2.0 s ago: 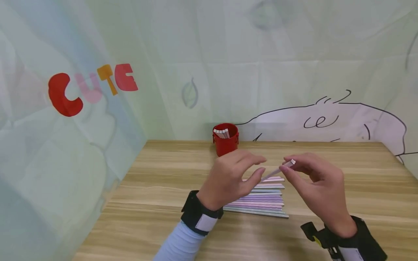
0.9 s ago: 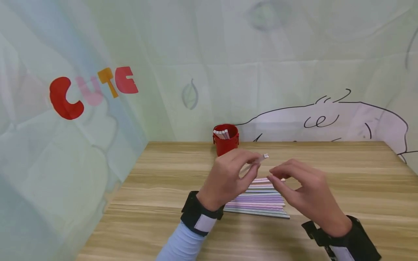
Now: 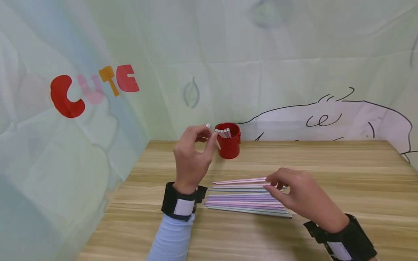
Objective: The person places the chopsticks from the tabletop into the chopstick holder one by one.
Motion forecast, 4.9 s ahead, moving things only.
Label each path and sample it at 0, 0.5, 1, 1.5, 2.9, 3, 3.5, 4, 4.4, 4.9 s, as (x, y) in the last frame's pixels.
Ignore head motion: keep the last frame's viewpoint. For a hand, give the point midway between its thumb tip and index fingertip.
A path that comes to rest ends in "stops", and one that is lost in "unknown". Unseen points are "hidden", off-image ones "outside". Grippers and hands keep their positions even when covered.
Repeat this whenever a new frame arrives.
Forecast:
pale green chopstick: (249, 211) (249, 211) (249, 211) (249, 211) (247, 211) (247, 212) (247, 214) (246, 214) (245, 208) (247, 195)
left hand: (206, 133) (197, 128) (202, 130) (205, 130) (212, 133) (213, 133) (216, 134) (217, 136) (220, 137) (228, 141)
right hand: (257, 187) (255, 190) (254, 191) (255, 193) (266, 212) (267, 213) (266, 217) (266, 218) (263, 207) (255, 190)

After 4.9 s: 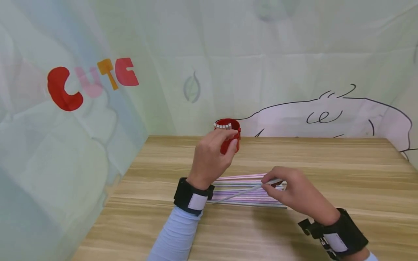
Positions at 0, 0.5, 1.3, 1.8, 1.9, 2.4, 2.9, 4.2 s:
pale green chopstick: (247, 191) (260, 169) (260, 163) (242, 146) (236, 143) (216, 128) (215, 130) (211, 125)
left hand: (228, 137) (245, 151) (257, 164) (238, 147) (233, 143) (205, 129) (204, 128) (213, 129)
right hand: (255, 186) (265, 167) (266, 164) (254, 176) (251, 180) (247, 188) (246, 191) (251, 202)

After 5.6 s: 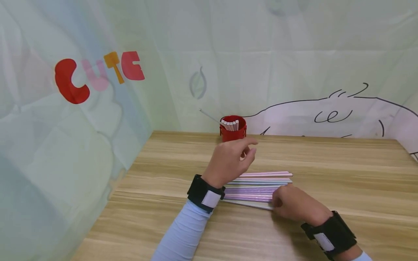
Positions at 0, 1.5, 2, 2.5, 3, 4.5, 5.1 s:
pale green chopstick: (250, 204) (261, 175) (262, 167) (238, 131) (216, 125) (224, 125) (223, 124)
left hand: (248, 147) (258, 173) (256, 168) (232, 132) (203, 118) (218, 126) (232, 133)
right hand: (267, 209) (261, 174) (265, 164) (256, 180) (255, 194) (256, 197) (261, 202)

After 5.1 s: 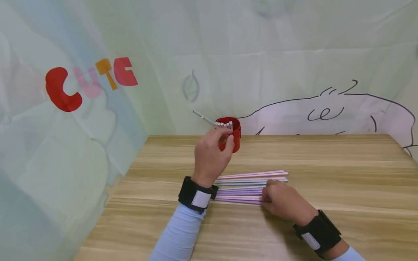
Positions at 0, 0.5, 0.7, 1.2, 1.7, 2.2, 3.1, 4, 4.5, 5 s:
purple chopstick: (246, 202) (246, 203) (246, 205) (248, 206) (248, 202) (266, 177) (248, 152) (201, 124) (211, 125) (217, 127)
left hand: (224, 134) (229, 137) (230, 138) (236, 143) (250, 162) (265, 175) (230, 134) (174, 115) (187, 116) (203, 118)
right hand: (257, 202) (260, 201) (258, 200) (261, 206) (259, 201) (257, 171) (255, 168) (257, 182) (262, 186) (268, 196)

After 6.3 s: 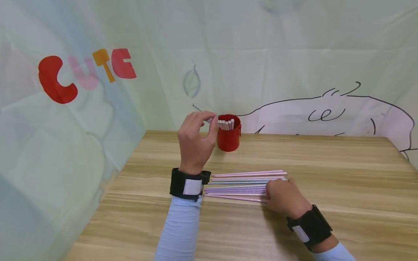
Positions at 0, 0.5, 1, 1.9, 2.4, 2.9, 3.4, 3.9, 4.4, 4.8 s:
pale pink chopstick: (244, 199) (243, 196) (243, 187) (251, 185) (257, 186) (252, 156) (223, 131) (211, 122) stops
left hand: (208, 117) (208, 117) (212, 119) (257, 151) (265, 168) (247, 142) (207, 119) (196, 113) (198, 113) (203, 113)
right hand: (260, 200) (257, 198) (249, 189) (250, 175) (256, 172) (248, 174) (243, 180) stops

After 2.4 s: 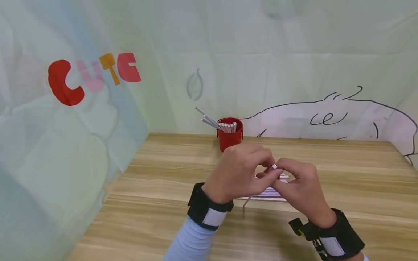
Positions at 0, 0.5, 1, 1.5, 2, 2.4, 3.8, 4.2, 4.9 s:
pale pink chopstick: (259, 188) (254, 157) (225, 133) (213, 124) stops
left hand: (267, 170) (249, 144) (209, 121) (198, 116) (201, 115) (206, 115) (235, 130) (244, 137) (248, 141)
right hand: (257, 174) (250, 176) (244, 182) (242, 184) (242, 184) (243, 185) (257, 198) (262, 199) (263, 200)

